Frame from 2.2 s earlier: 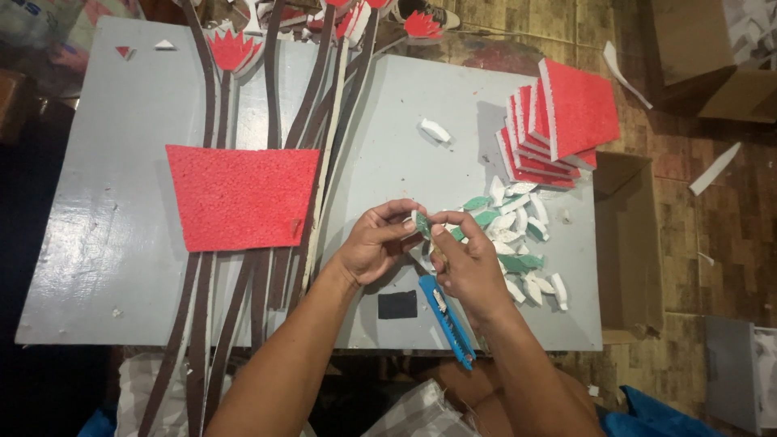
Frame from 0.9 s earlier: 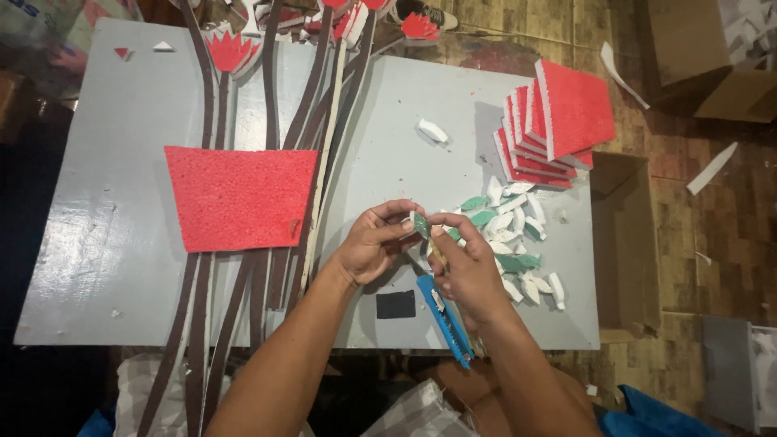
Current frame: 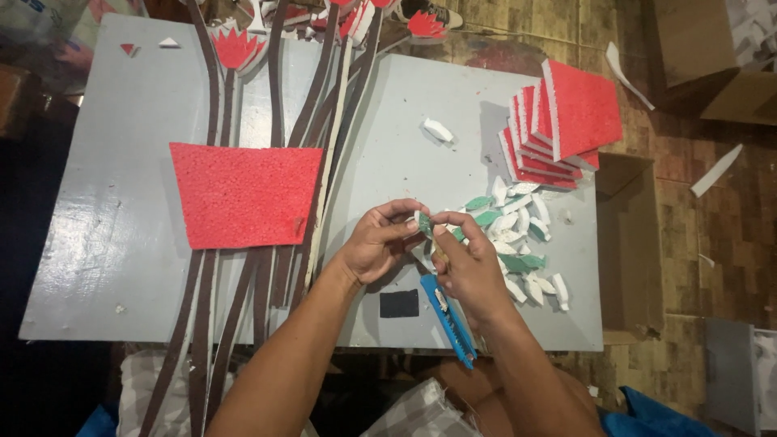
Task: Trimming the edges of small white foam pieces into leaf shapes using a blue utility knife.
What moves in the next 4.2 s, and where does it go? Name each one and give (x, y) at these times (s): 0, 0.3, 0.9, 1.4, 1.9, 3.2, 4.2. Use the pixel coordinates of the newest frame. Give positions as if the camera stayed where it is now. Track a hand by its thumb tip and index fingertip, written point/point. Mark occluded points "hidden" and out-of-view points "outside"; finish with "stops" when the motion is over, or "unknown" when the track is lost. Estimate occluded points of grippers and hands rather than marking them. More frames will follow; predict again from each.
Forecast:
wooden-handled carving tool: (442, 257) (443, 258) (468, 235) (453, 258) stops
right hand: (440, 229)/(432, 220) (436, 233)/(431, 221) (455, 229)/(448, 202) (430, 244)/(431, 228) stops

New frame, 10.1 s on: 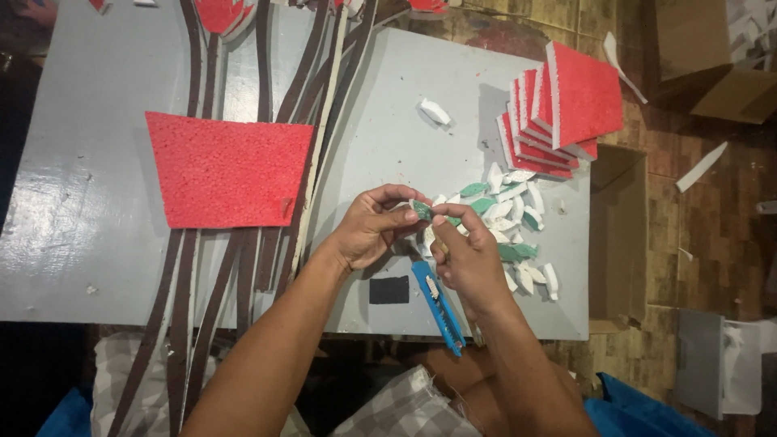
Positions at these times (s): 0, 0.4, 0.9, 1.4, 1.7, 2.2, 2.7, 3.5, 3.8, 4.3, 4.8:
green and white foam leaf: (421, 210) (420, 209) (422, 211) (423, 212) (422, 212) (425, 214) (424, 212) (422, 206) (420, 206) (411, 202) (400, 201)
wooden-handled carving tool: (442, 246) (443, 245) (445, 246) (445, 247) (444, 247) (447, 248) (448, 249) (446, 248) (473, 233) (439, 256) (472, 250)
left hand: (418, 218)/(413, 192) (417, 216)/(413, 192) (417, 217)/(414, 192) (418, 218)/(415, 194) (418, 219)/(414, 196) (418, 221)/(414, 197) (417, 216)/(415, 192) (414, 208)/(416, 185) (413, 202)/(419, 180) (404, 196)/(408, 174) (391, 185)/(401, 171)
right hand: (438, 219)/(432, 211) (440, 221)/(433, 211) (445, 219)/(436, 212) (444, 218)/(435, 212) (441, 221)/(433, 213) (442, 223)/(434, 213) (448, 223)/(437, 213) (443, 225)/(433, 213) (461, 220)/(450, 211) (415, 269)/(431, 252) (425, 260)/(438, 240)

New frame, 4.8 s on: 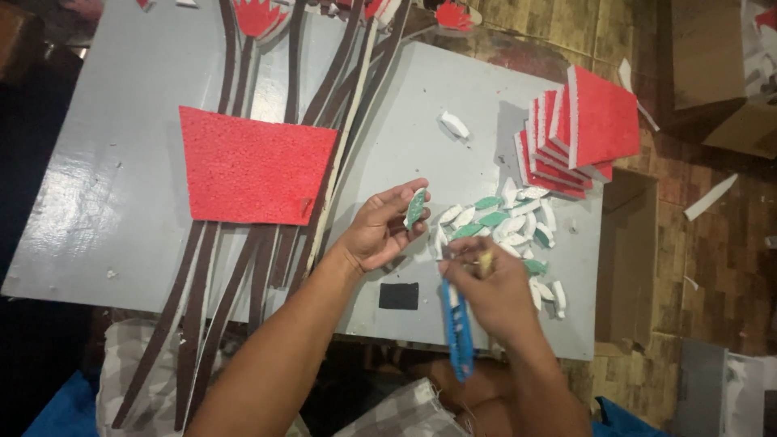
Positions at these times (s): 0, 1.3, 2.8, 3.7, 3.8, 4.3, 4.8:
green and white foam leaf: (415, 209) (427, 216) stops
wooden-handled carving tool: (484, 261) (464, 248) (464, 250) (469, 250) (473, 247) (465, 249) (460, 253)
left hand: (407, 193)/(418, 179) (421, 204)/(433, 194) (425, 206)/(436, 202) stops
right hand: (438, 268)/(450, 250) (433, 243)/(426, 243) (433, 242)/(428, 240) (441, 241)/(433, 240) (442, 237)/(436, 238) (435, 241)/(434, 242) (432, 250)/(428, 252)

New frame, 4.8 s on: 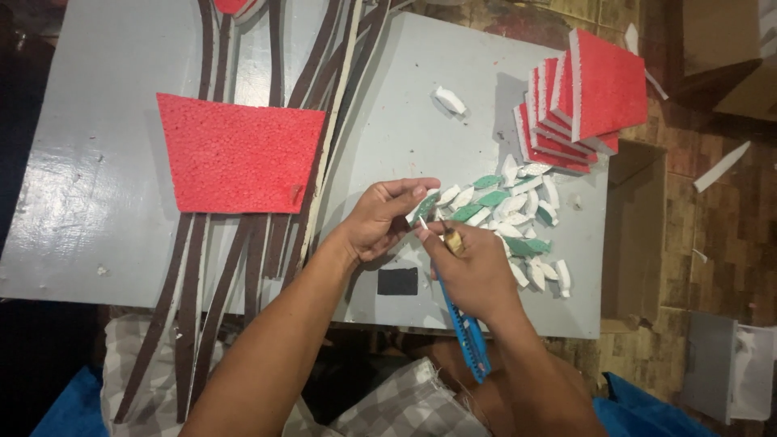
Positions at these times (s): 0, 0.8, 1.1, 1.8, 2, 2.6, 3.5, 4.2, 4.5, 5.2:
green and white foam leaf: (424, 206) (431, 164) (431, 150) (425, 132) stops
blue utility knife: (456, 313) (459, 305) (459, 305) (448, 296) (448, 296) (448, 296) hidden hidden hidden hidden
wooden-handled carving tool: (454, 242) (453, 244) (456, 243) (562, 204) (543, 201) (507, 206) (432, 227) stops
green and white foam leaf: hidden hidden hidden (477, 186) (475, 190) (413, 185) (414, 200) stops
left hand: (419, 193)/(430, 186) (417, 153)/(424, 136) (427, 139)/(426, 120) (465, 182)/(464, 166) (470, 190)/(465, 177) (415, 200)/(414, 172) (402, 197)/(418, 181) (406, 201)/(422, 187) stops
right hand: (425, 239)/(421, 241) (440, 245)/(434, 238) (444, 244)/(438, 233) (553, 207)/(540, 194) (543, 213)/(521, 196) (503, 218)/(500, 196) (431, 228)/(421, 209) (426, 228)/(424, 210) (423, 227)/(425, 208) (421, 223)/(422, 207)

